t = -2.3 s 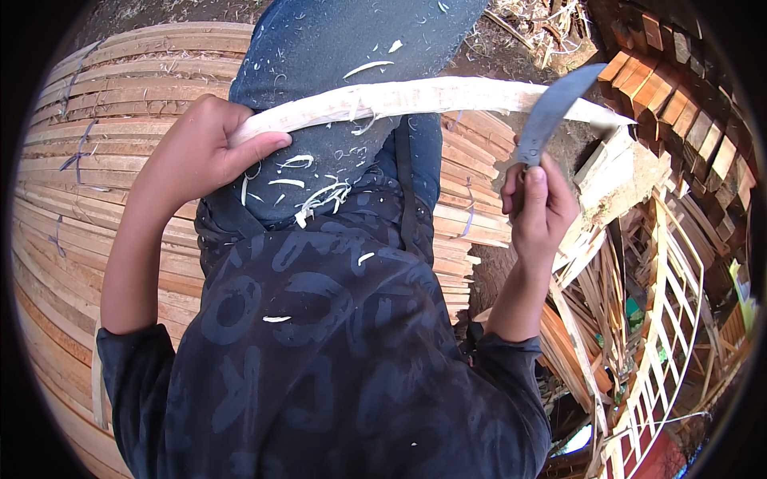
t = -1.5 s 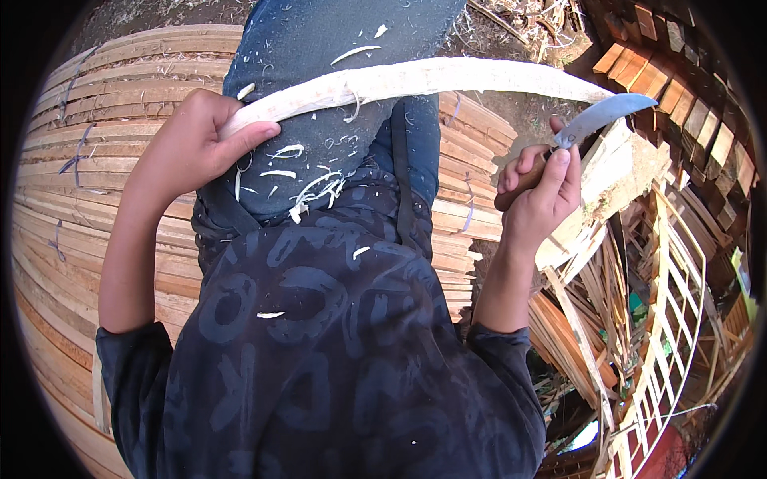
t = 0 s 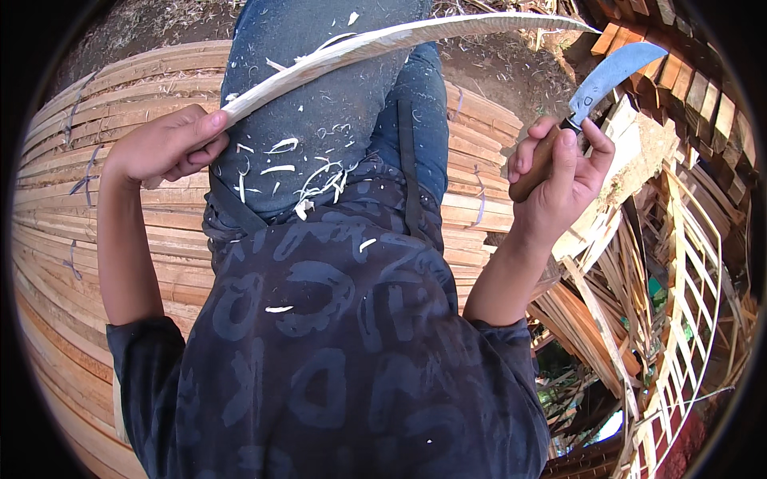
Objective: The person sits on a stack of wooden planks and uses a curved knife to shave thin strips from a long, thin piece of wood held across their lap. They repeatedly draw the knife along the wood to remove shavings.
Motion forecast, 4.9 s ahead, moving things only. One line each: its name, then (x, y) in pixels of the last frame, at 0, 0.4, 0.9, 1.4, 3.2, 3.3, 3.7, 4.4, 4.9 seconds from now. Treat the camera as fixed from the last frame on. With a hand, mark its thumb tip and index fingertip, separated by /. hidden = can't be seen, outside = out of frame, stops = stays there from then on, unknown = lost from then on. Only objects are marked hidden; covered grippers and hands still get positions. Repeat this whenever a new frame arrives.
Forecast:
curved knife with wooden handle: (581, 108) (518, 100) (504, 121) (492, 119) (442, 116) (530, 118) (493, 116) (472, 114) (464, 111)
long pale tapered wood strip: (383, 42) (382, 54) (385, 66) (388, 61) (386, 65) (390, 64) (392, 67) (388, 64) (384, 66)
left hand: (225, 112)/(180, 160) (225, 101)/(176, 153) (228, 97)/(172, 138) (231, 98)/(176, 139) (231, 105)/(181, 146) (232, 104)/(181, 145) (241, 102)/(185, 142) (243, 110)/(189, 149) (247, 116)/(194, 149)
right hand: (555, 133)/(573, 118) (509, 131)/(526, 118) (503, 155)/(524, 139) (507, 158)/(523, 143) (440, 162)/(450, 140) (510, 147)/(526, 129) (497, 150)/(511, 128) (474, 151)/(489, 127) (467, 146)/(482, 120)

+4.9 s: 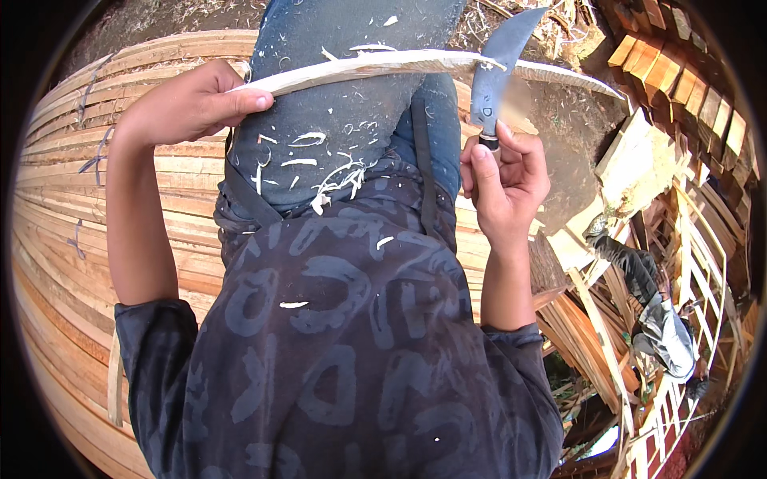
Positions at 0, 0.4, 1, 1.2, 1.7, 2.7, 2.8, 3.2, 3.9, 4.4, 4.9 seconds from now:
curved knife with wooden handle: (487, 110) (549, 106) (537, 104) (520, 105) (500, 116) (469, 111) (545, 109) (553, 119) (503, 108) (554, 113) (489, 107)
right hand: (488, 146)/(504, 121) (513, 140)/(528, 118) (513, 143)/(520, 110) (506, 141)/(516, 113) (483, 152)/(496, 122) (478, 155)/(490, 127) (525, 142)/(543, 118) (545, 150)/(566, 129) (502, 146)/(513, 115) (538, 148)/(555, 120) (504, 145)/(518, 112)

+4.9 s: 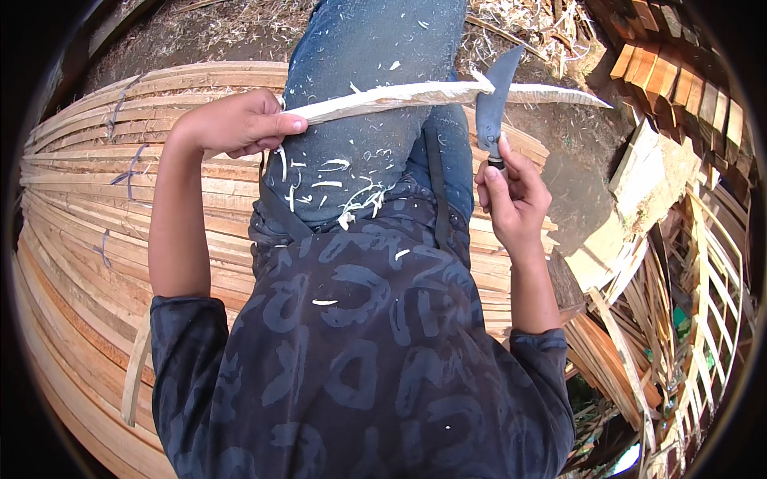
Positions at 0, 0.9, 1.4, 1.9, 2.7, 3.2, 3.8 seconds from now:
curved knife with wooden handle: (489, 132) (475, 139) (471, 130) (470, 130) (533, 117) (542, 114) (472, 118)
right hand: (504, 165)/(514, 133) (511, 165)/(520, 134) (484, 165)/(494, 129) (497, 160)/(506, 124) (502, 152)/(507, 127) (498, 149)/(506, 121) (482, 156)/(480, 122)

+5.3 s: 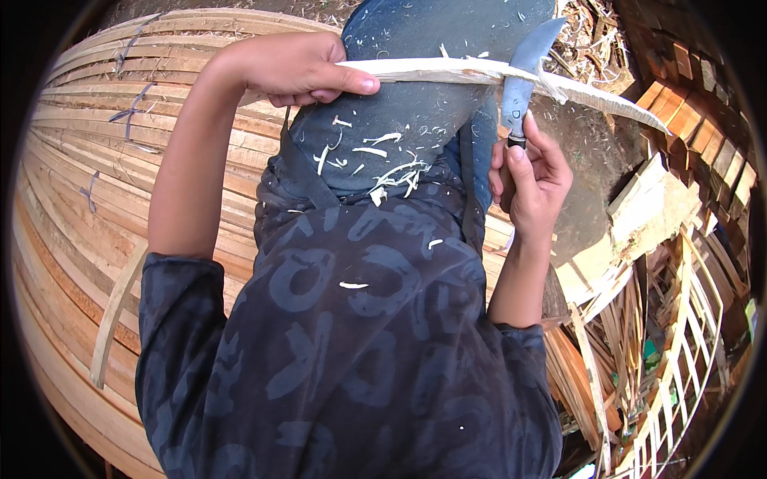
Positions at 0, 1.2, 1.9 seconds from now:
curved knife with wooden handle: (514, 114) (501, 111) (481, 110)
right hand: (510, 150)/(521, 112) (510, 148)/(522, 110) (489, 150)/(489, 110)

